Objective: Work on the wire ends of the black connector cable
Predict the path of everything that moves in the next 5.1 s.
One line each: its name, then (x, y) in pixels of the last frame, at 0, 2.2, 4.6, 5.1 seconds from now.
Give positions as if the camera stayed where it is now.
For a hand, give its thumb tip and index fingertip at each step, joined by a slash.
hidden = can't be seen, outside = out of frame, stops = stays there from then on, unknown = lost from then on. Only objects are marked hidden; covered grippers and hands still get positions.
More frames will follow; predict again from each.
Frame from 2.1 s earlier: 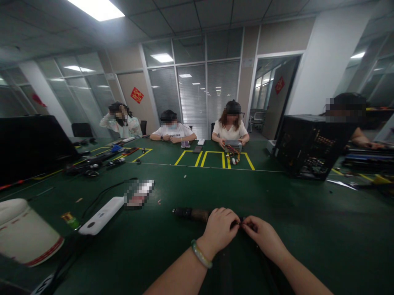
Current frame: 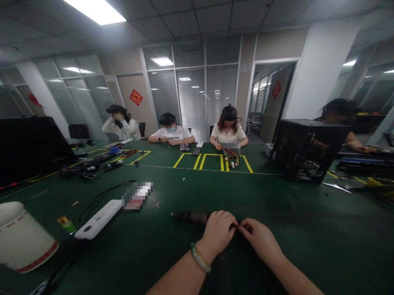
black electric screwdriver with cable: (205, 219) outside (227, 220) (228, 220)
left hand: (235, 227)/(237, 226) (189, 204)/(185, 192) (229, 227)/(230, 207) (253, 244)/(249, 219)
right hand: (241, 228)/(241, 231) outside unknown

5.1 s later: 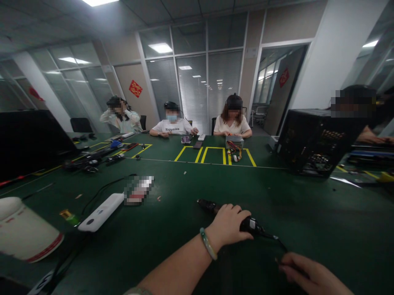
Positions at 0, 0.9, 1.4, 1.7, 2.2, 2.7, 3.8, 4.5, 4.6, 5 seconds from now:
black electric screwdriver with cable: (230, 216) (211, 214) (212, 224) (211, 228) (209, 227) (208, 226) stops
left hand: (256, 241)/(252, 215) (235, 223)/(229, 210) (238, 238)/(237, 223) (244, 241)/(244, 234) (246, 241)/(246, 235) (243, 241)/(243, 236) (240, 237)/(240, 235) stops
right hand: (282, 261)/(279, 270) (252, 223)/(251, 228) (253, 235)/(254, 241) (255, 242)/(257, 247) (255, 241)/(254, 245) (252, 242)/(251, 246) (247, 237)/(245, 240) (246, 238)/(246, 242) (247, 240)/(247, 243) (248, 236)/(248, 241)

